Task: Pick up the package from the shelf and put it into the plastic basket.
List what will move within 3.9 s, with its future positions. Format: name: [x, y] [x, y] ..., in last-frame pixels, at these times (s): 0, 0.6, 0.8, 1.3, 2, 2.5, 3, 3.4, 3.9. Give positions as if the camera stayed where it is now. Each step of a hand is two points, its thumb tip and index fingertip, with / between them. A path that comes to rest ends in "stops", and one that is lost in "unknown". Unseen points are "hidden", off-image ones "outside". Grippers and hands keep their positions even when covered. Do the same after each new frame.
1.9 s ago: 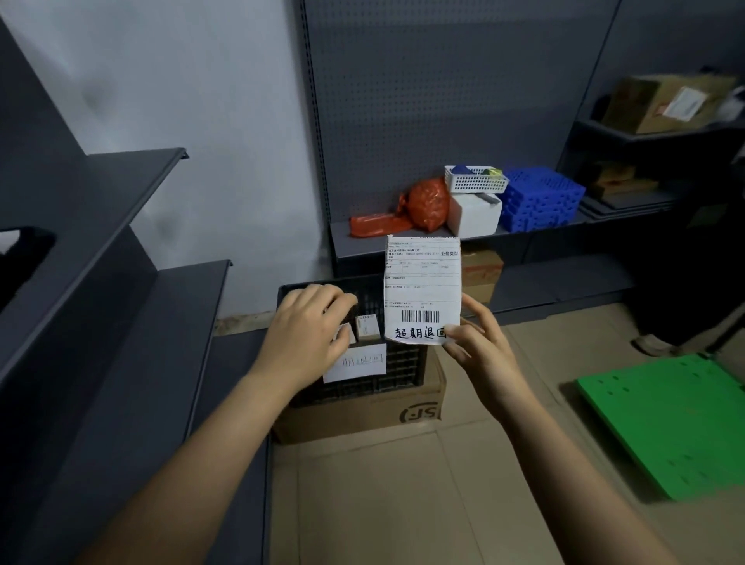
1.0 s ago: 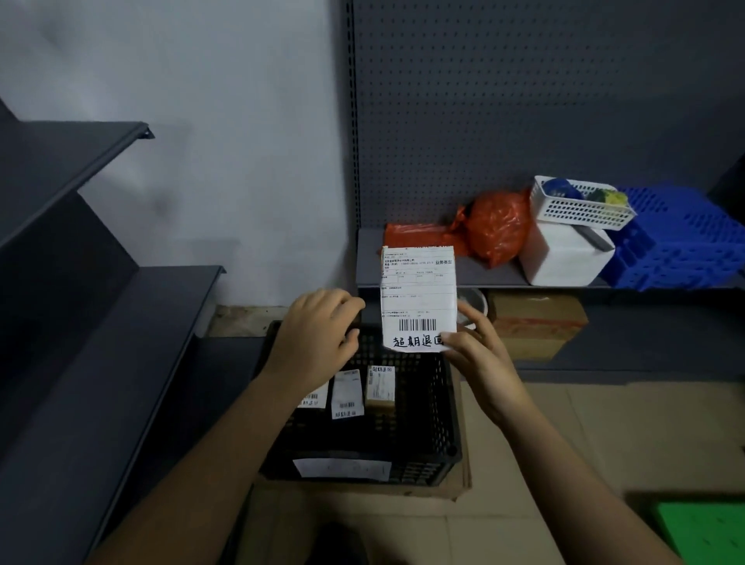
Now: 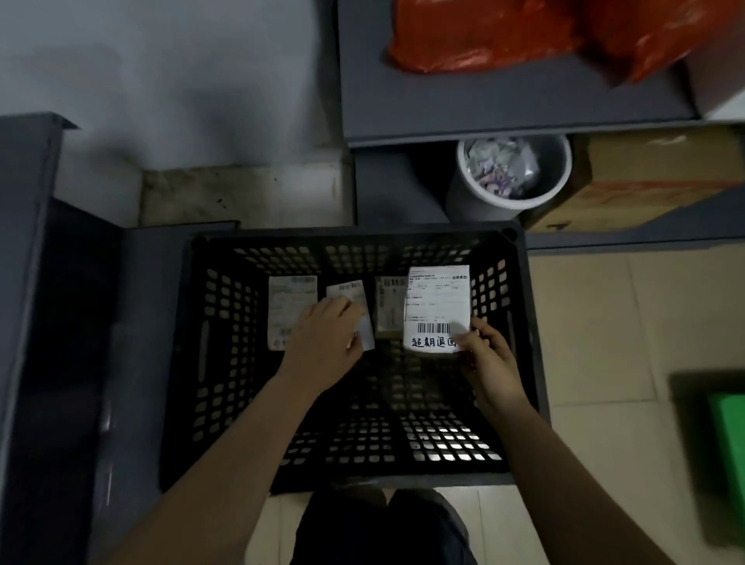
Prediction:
small white-labeled parcel: [436, 309] [442, 307] [442, 304] [440, 304] [442, 291] [442, 291] [442, 291] hidden hidden
left hand: [354, 345]/[359, 320] [389, 354]/[396, 319] [390, 352]/[396, 318] [388, 345]/[397, 317] [374, 323]/[379, 302] [226, 421]/[214, 390] outside unknown
right hand: [451, 333]/[462, 322] [455, 324]/[464, 309] [452, 323]/[468, 304] [439, 328]/[442, 299] [429, 334]/[425, 305] [321, 360]/[315, 336] outside unknown

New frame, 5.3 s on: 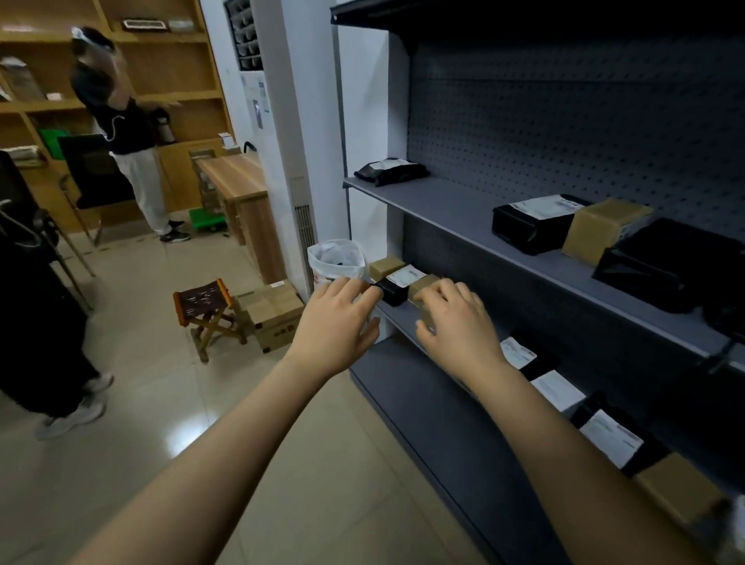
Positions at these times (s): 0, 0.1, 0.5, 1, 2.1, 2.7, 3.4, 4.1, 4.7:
black plastic-wrapped package: [538, 222] [538, 222] [538, 222] [538, 222] [528, 193] [531, 153] [532, 155] [542, 153] [524, 147]
left hand: [371, 322]/[371, 301] [367, 298]/[367, 282] [390, 229]/[392, 217] [461, 198]/[464, 190] [503, 202]/[517, 183] [490, 177]/[500, 152] [485, 167]/[489, 151] [491, 167]/[483, 156] [509, 162]/[503, 130]
right hand: [423, 320]/[423, 303] [418, 302]/[418, 285] [427, 232]/[430, 218] [501, 219]/[509, 207] [524, 210]/[543, 200] [510, 181]/[545, 171] [538, 162]/[569, 170] [541, 182]/[567, 183] [534, 179]/[573, 166]

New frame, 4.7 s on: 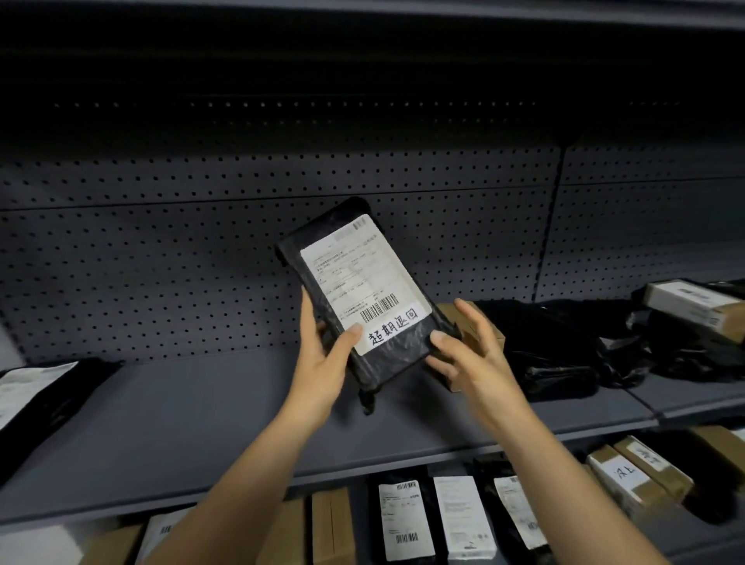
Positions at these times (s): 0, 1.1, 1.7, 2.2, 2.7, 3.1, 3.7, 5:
black plastic-wrapped package: [362, 294] [410, 287] [434, 312] [509, 315] outside outside outside outside
left hand: [363, 325]/[311, 279] [325, 326]/[322, 307] [352, 350]/[353, 331] [420, 356]/[423, 329] [730, 390]/[739, 355] outside outside outside
right hand: [430, 338]/[448, 301] [414, 356]/[441, 303] [444, 384]/[468, 328] [521, 395]/[549, 336] outside outside outside outside

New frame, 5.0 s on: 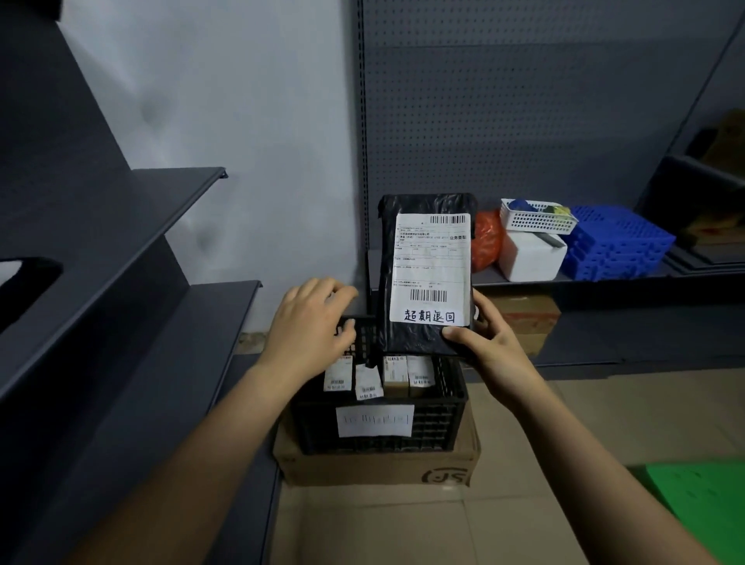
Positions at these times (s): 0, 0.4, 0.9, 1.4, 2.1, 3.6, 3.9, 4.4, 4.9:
black plastic-wrapped package: [427, 275] [396, 239] [382, 256] [371, 315] [359, 372] [346, 416] [347, 415] [345, 402] [345, 402]
left hand: [344, 323]/[348, 299] [346, 272]/[349, 257] [347, 285]/[349, 274] [350, 310]/[345, 303] [350, 372]/[336, 369] [330, 432]/[334, 409] [329, 427]/[334, 410] [322, 346]/[323, 340] [222, 353]/[212, 355]
right hand: [441, 335]/[457, 288] [408, 279]/[420, 252] [397, 286]/[401, 264] [388, 338]/[386, 322] [381, 371]/[390, 372] [375, 424]/[366, 412] [378, 420]/[366, 411] [351, 348]/[346, 341] [249, 330]/[239, 319]

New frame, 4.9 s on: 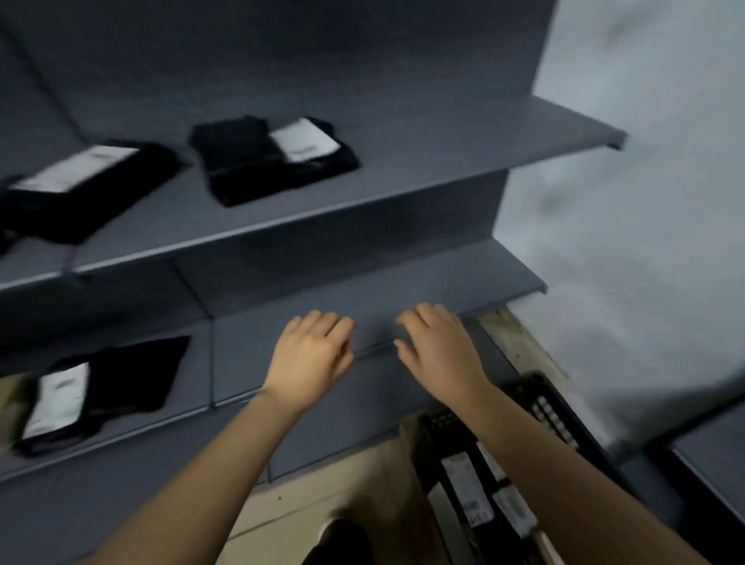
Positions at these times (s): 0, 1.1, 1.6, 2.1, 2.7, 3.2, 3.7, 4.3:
left hand: [344, 343]/[344, 335] outside unknown
right hand: [401, 346]/[403, 328] outside outside unknown

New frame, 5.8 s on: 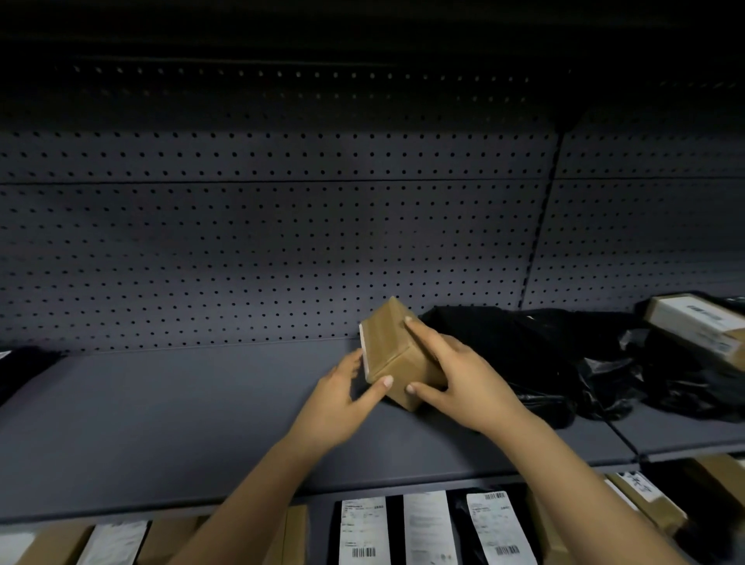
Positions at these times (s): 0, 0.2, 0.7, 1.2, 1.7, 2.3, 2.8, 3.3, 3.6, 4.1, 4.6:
brown cardboard box with label: [400, 353] [393, 351] [391, 350] [398, 348] [375, 362] [376, 315] [401, 277] [411, 269] [409, 271] [448, 297] [696, 367]
left hand: [389, 379]/[374, 346] [388, 365]/[375, 328] [391, 365]/[382, 329] [391, 375]/[375, 341] [362, 391]/[348, 345] [357, 366]/[339, 313] [334, 336]/[333, 301] [326, 328]/[328, 298] [327, 329]/[331, 299] [368, 342]/[368, 316] [583, 406]/[585, 370]
right hand: [406, 385]/[408, 315] [402, 379]/[411, 328] [403, 378]/[407, 327] [414, 386]/[424, 334] [388, 388]/[399, 352] [403, 343]/[406, 319] [424, 326]/[432, 288] [438, 329]/[443, 283] [432, 331]/[439, 284] [469, 361]/[479, 310] outside

